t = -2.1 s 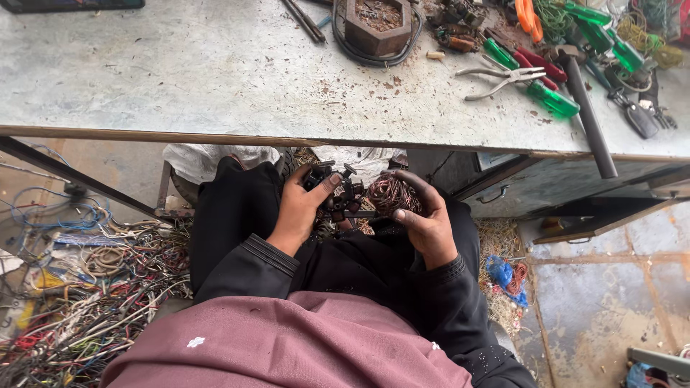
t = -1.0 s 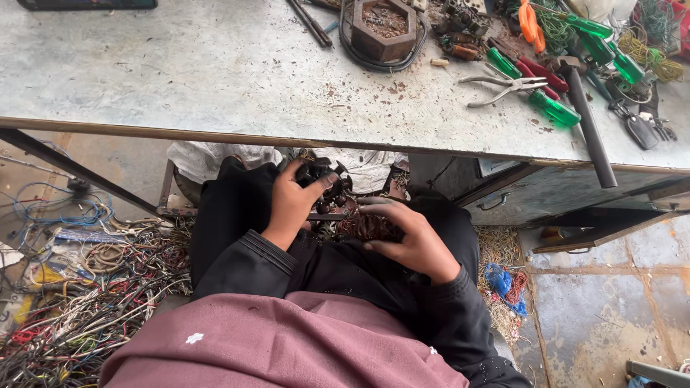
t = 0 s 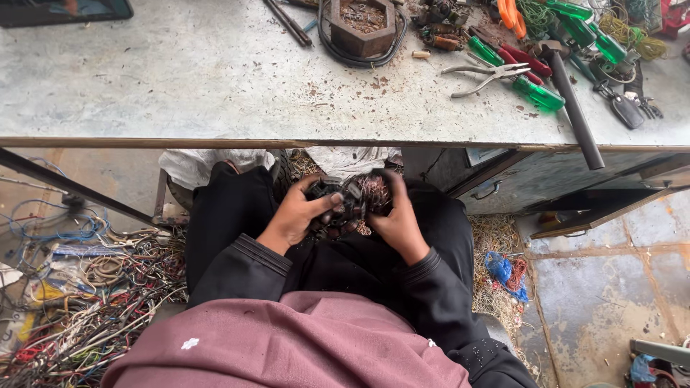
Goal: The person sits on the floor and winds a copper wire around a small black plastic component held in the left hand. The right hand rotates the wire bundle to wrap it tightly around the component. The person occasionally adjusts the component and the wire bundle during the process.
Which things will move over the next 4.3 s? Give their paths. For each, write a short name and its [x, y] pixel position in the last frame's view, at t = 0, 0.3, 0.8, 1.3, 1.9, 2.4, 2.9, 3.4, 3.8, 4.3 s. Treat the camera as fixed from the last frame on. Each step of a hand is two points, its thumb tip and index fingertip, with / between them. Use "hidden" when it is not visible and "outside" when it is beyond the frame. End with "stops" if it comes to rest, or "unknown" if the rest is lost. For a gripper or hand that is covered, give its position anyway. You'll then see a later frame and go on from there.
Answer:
black motor stator: [336, 206] [325, 202] [339, 206] [332, 200] [316, 182] [313, 179] [320, 199] [323, 183] [302, 187] [283, 167]
ball of copper wire: [374, 194] [367, 201] [379, 178] [380, 184] [356, 201] [370, 201] [397, 189] [393, 205] [418, 190] [414, 239]
left hand: [338, 195]/[338, 186] [328, 189]/[328, 177] [342, 199]/[343, 186] [332, 188]/[332, 183] [327, 181]/[313, 174] [321, 177]/[309, 169] [321, 190]/[322, 179] [335, 182]/[314, 170] [301, 176]/[305, 162] [287, 167]/[278, 155]
right hand: [360, 212]/[376, 165] [374, 210]/[369, 175] [376, 190]/[390, 160] [381, 205]/[395, 157] [361, 213]/[357, 176] [382, 194]/[380, 179] [398, 176]/[402, 167] [401, 211]/[386, 181] [419, 181]/[416, 171] [409, 253]/[400, 207]

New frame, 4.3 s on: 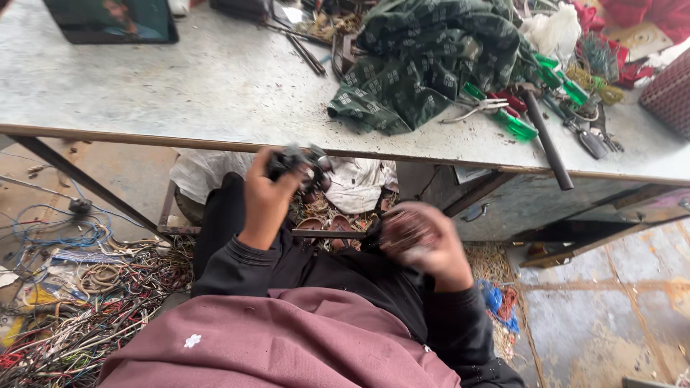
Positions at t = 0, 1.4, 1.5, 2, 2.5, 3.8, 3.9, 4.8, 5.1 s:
black motor stator: [299, 169] [308, 237] [342, 272] [350, 296] [342, 272] [297, 214] [290, 212] [288, 205] [305, 222]
ball of copper wire: [408, 233] [338, 248] [345, 247] [383, 241] [438, 227] [359, 254] [336, 260] [352, 256] [376, 228]
left hand: [303, 169]/[295, 160] [322, 247]/[308, 224] [350, 289]/[341, 256] [359, 320]/[356, 287] [346, 267]/[342, 252] [299, 205]/[297, 199] [294, 200]/[290, 197] [289, 198]/[286, 194] [305, 209]/[301, 205]
right hand: [403, 243]/[396, 206] [324, 267]/[345, 220] [329, 261]/[346, 216] [395, 260]/[367, 221] [479, 247]/[429, 206] [386, 263]/[367, 221] [368, 270]/[348, 230] [357, 286]/[359, 210] [388, 250]/[383, 203]

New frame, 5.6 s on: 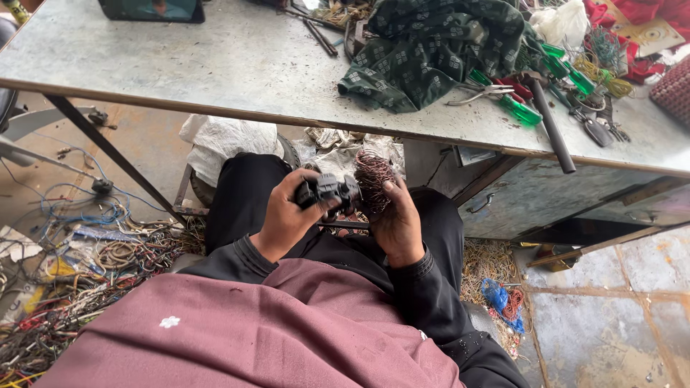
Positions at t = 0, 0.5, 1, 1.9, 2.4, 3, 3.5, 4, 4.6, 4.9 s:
black motor stator: [328, 194] [309, 181] [252, 135] [348, 229] [336, 213] [326, 210] [323, 203] [309, 169] [337, 205] [329, 200]
ball of copper wire: [374, 181] [373, 226] [356, 217] [388, 176] [377, 174] [367, 193] [386, 184] [392, 199] [375, 184] [359, 199]
left hand: [336, 203]/[325, 187] [316, 176]/[310, 169] [250, 129]/[245, 122] [354, 242]/[351, 218] [338, 212]/[336, 201] [333, 211]/[328, 198] [333, 200]/[328, 193] [321, 175]/[307, 160] [345, 219]/[337, 195] [337, 206]/[329, 187]
right hand: [389, 184]/[379, 159] [381, 252]/[375, 199] [364, 238]/[355, 181] [403, 184]/[401, 154] [364, 195]/[394, 155] [388, 197]/[373, 166] [382, 199]/[388, 157] [367, 211]/[402, 170] [364, 191]/[384, 156] [364, 205]/[358, 164]

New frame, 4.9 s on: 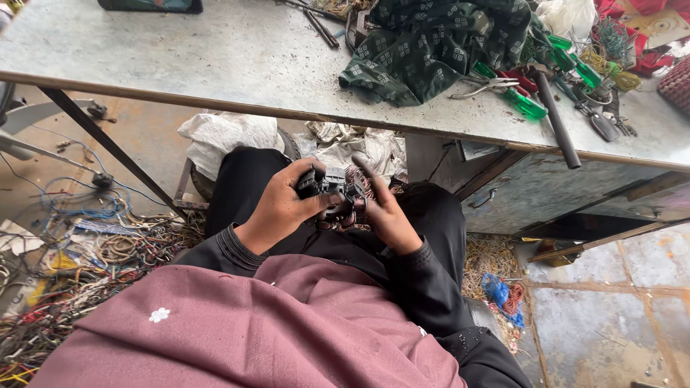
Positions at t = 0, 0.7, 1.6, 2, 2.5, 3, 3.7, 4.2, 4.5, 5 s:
black motor stator: [330, 194] [336, 199] [322, 179] [365, 228] [344, 197] [261, 124] [282, 135] [302, 222] [285, 151] [290, 153]
ball of copper wire: [359, 194] [368, 219] [379, 194] [413, 181] [436, 182] [385, 201] [433, 189] [450, 178] [434, 175] [403, 174]
left hand: [338, 200]/[330, 181] [340, 213]/[336, 190] [334, 190]/[321, 166] [371, 232]/[365, 218] [352, 199]/[346, 192] [268, 124]/[256, 117] [295, 145]/[282, 129] [307, 221]/[315, 201] [292, 149]/[296, 135] [296, 152]/[289, 140]
right hand: [364, 200]/[359, 158] [371, 206]/[349, 182] [374, 180]/[371, 169] [412, 172]/[416, 161] [459, 169]/[447, 160] [378, 199]/[381, 175] [418, 185]/[438, 167] [447, 168]/[464, 155] [422, 168]/[443, 152] [385, 177]/[415, 157]

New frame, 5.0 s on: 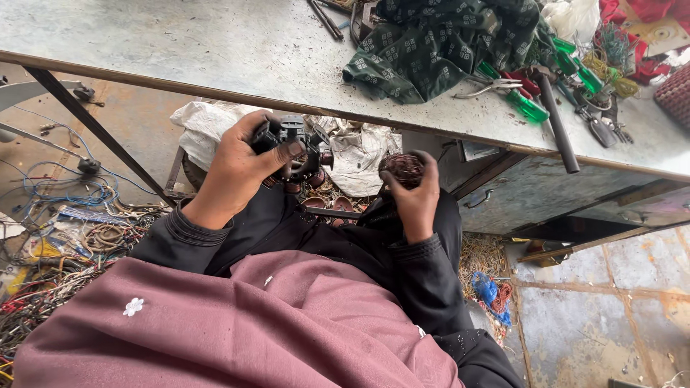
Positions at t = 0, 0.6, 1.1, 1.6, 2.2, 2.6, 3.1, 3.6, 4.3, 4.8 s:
black motor stator: [289, 150] [299, 164] [280, 143] [281, 134] [285, 133] [272, 148] [254, 130] [280, 130] [334, 186] [327, 190]
ball of copper wire: [403, 171] [433, 162] [327, 222] [330, 210] [315, 203] [342, 207] [305, 229] [333, 204] [395, 160] [372, 190]
left hand: [295, 149]/[288, 136] [303, 157]/[301, 154] [288, 140]/[279, 139] [285, 136]/[279, 129] [293, 137]/[285, 127] [277, 139]/[272, 139] [261, 122]/[253, 123] [286, 130]/[278, 123] [340, 185]/[334, 175] [329, 170]/[333, 173]
right hand: [385, 174]/[416, 154] [450, 167]/[442, 151] [333, 241]/[342, 195] [322, 228]/[336, 193] [314, 225]/[325, 184] [341, 238]/[357, 188] [313, 259]/[306, 212] [328, 218]/[339, 182] [398, 176]/[414, 157] [386, 213]/[392, 172]

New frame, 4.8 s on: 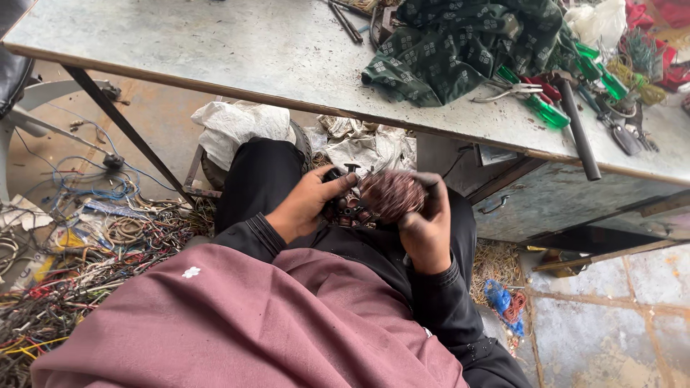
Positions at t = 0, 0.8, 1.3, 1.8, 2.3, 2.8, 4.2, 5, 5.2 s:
black motor stator: [345, 192] [332, 168] [332, 166] [339, 187] [341, 189] [322, 142] [276, 101] [357, 218] [350, 200]
ball of copper wire: [391, 195] [377, 191] [363, 202] [394, 186] [401, 188] [382, 197] [360, 211] [406, 190] [389, 197]
left hand: [348, 173]/[352, 176] [345, 173]/[325, 159] [345, 174]/[327, 156] [341, 171]/[337, 166] [352, 192]/[330, 181] [330, 150]/[318, 134] [289, 109]/[268, 94] [362, 227]/[360, 202] [349, 213]/[345, 189]
right hand: [404, 219]/[413, 179] [399, 189]/[395, 162] [373, 206]/[364, 177] [389, 197]/[399, 162] [396, 199]/[401, 168] [388, 201]/[385, 174] [354, 226]/[360, 180] [399, 188]/[412, 174] [376, 203]/[384, 184]

